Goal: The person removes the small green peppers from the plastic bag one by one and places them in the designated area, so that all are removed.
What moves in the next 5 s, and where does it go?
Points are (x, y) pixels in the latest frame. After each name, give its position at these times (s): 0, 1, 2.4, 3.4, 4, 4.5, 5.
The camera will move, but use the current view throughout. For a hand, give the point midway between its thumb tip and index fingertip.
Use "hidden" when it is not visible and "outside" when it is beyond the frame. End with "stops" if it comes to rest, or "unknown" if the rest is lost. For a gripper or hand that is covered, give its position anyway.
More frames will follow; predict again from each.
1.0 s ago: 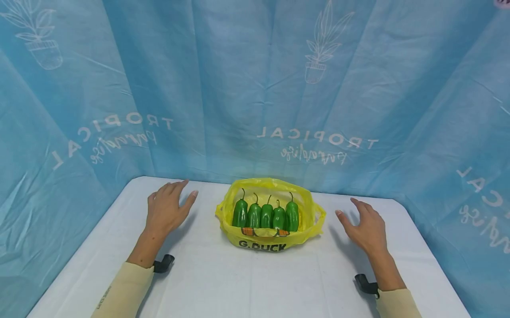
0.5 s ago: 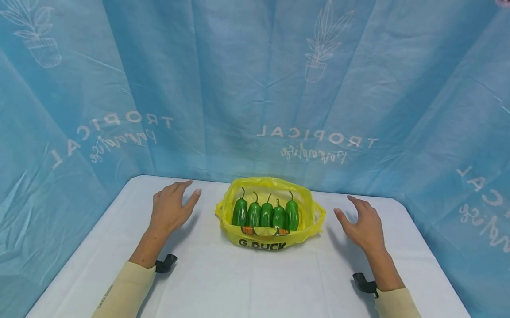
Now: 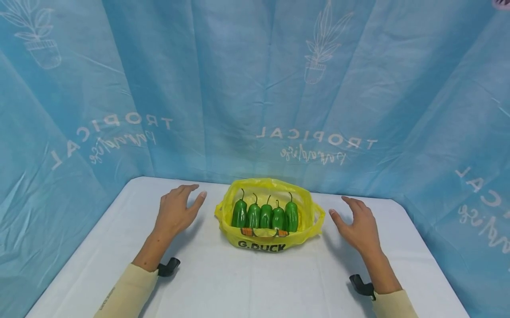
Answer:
left hand: (196, 189) (214, 190) (223, 197) stops
right hand: (331, 204) (311, 202) (281, 203) (282, 208) (284, 212) stops

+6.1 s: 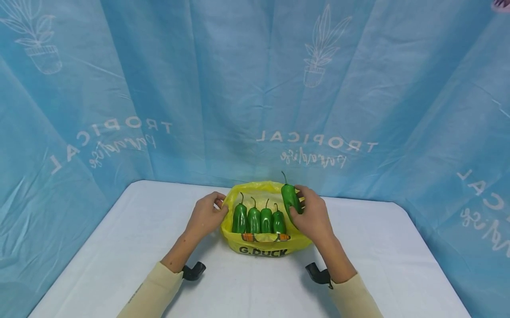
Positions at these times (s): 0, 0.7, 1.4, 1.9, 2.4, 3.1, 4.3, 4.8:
green pepper: (292, 201) (316, 201) (330, 203) (334, 206) (335, 211) (334, 217) (334, 219) (335, 221)
right hand: (286, 196) (312, 193) (327, 194) (331, 197) (331, 203) (331, 213) (330, 212) (327, 203)

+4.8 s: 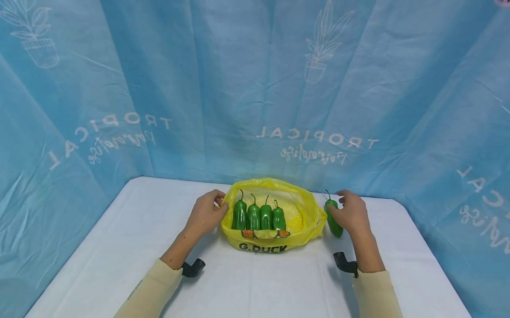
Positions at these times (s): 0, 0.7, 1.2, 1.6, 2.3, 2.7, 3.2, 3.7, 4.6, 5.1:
green pepper: (278, 220) (278, 220) (278, 220) (278, 220) (278, 217) (278, 217) (279, 216) (283, 213) (294, 200) (302, 199)
right hand: (327, 200) (306, 195) (289, 200) (277, 208) (270, 216) (270, 221) (276, 222) (279, 216) (289, 196) (297, 195)

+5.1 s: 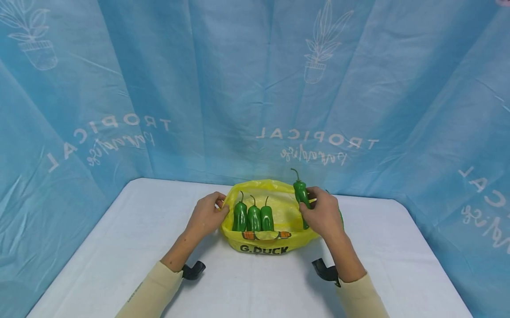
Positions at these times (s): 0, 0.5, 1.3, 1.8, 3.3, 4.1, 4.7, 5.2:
green pepper: (303, 200) (318, 200) (330, 199) (336, 200) (350, 213) (347, 215) stops
right hand: (297, 196) (312, 197) (324, 197) (332, 199) (346, 211) stops

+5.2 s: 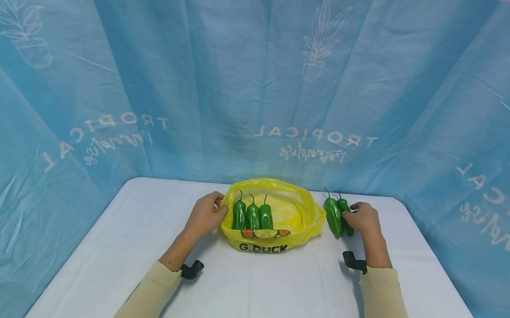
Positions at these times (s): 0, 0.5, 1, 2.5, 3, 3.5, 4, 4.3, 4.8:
right hand: (343, 212) (342, 210) (340, 202) (295, 199) (274, 206) (264, 211) (261, 213) stops

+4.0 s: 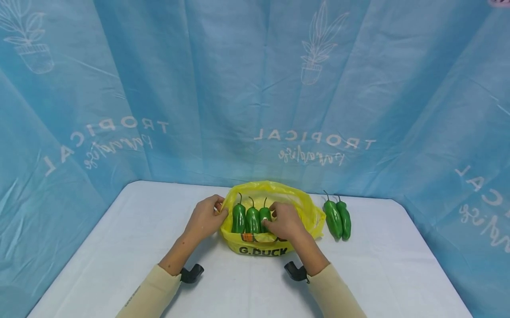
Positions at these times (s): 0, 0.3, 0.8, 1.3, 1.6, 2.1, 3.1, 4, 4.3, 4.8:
green pepper: (265, 219) (265, 219) (266, 219) (266, 219) (267, 218) (269, 217) (275, 203) (286, 200) (295, 202) (308, 205)
right hand: (260, 216) (261, 216) (261, 218) (262, 218) (263, 218) (265, 216) (270, 200) (280, 196) (288, 198) (301, 203)

